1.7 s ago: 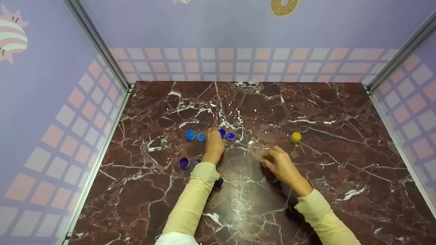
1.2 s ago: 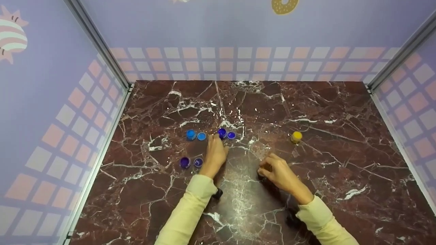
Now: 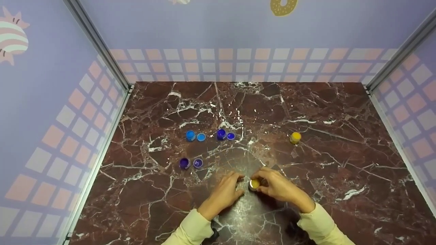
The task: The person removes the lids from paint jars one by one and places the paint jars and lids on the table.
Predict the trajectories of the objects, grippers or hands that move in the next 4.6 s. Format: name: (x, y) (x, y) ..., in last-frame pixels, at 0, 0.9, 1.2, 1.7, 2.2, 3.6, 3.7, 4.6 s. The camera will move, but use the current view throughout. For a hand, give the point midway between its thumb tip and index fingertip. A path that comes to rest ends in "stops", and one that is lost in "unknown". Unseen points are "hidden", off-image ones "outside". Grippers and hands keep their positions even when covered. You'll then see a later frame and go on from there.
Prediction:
yellow paint jar: (254, 186) (248, 191) (248, 191) (245, 189) hidden (245, 188) (245, 188) hidden
left hand: (241, 180) (247, 189) stops
right hand: (252, 181) (248, 189) (248, 189) (247, 187) (246, 191) (244, 182) (244, 184) (245, 190)

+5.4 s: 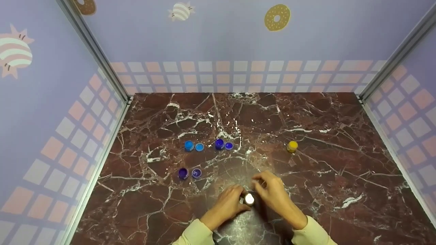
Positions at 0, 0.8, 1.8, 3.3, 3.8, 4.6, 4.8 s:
right hand: (249, 179) (243, 194) (242, 196) (250, 179) (242, 194) (242, 198) (241, 200)

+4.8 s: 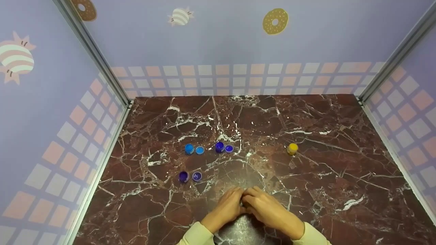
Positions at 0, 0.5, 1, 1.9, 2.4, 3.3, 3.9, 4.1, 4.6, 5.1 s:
right hand: (242, 203) (243, 204) (247, 183) (243, 199) (243, 204) (249, 188) (243, 196) (243, 197) (243, 198) (241, 202)

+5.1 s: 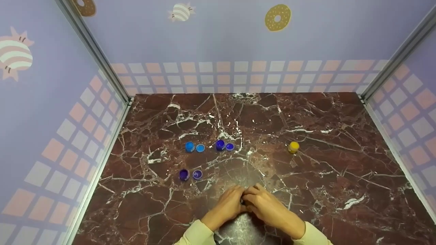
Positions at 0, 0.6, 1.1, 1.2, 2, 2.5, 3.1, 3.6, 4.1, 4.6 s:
yellow paint jar: hidden hidden (247, 200) (247, 200) (246, 198) hidden hidden (249, 201) (250, 201) (239, 190)
yellow jar lid: hidden hidden (251, 200) (251, 200) hidden hidden hidden (255, 197) (260, 190) (259, 187)
left hand: (247, 199) (246, 202) (246, 201) (247, 201) (245, 199) (243, 201) (244, 200) (248, 200) (249, 200) (238, 189)
right hand: (242, 201) (244, 203) (248, 188) (250, 184) (245, 193) (245, 197) (245, 200) (250, 189) (255, 185) (256, 183)

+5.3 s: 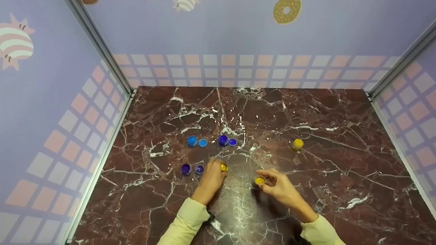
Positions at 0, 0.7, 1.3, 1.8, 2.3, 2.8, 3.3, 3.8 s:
yellow jar lid: (260, 181) (246, 167) (236, 166) stops
right hand: (255, 177) (242, 163) (232, 162) (230, 163) (230, 165) (230, 164) (243, 159) (274, 142)

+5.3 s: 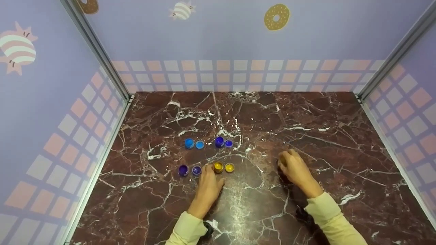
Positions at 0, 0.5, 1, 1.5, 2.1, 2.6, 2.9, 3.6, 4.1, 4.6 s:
left hand: (216, 170) (232, 179) (248, 187) stops
right hand: (277, 158) (266, 171) (255, 181) (250, 184) (251, 185) (250, 188) (249, 190) (252, 184) (254, 179) (251, 185)

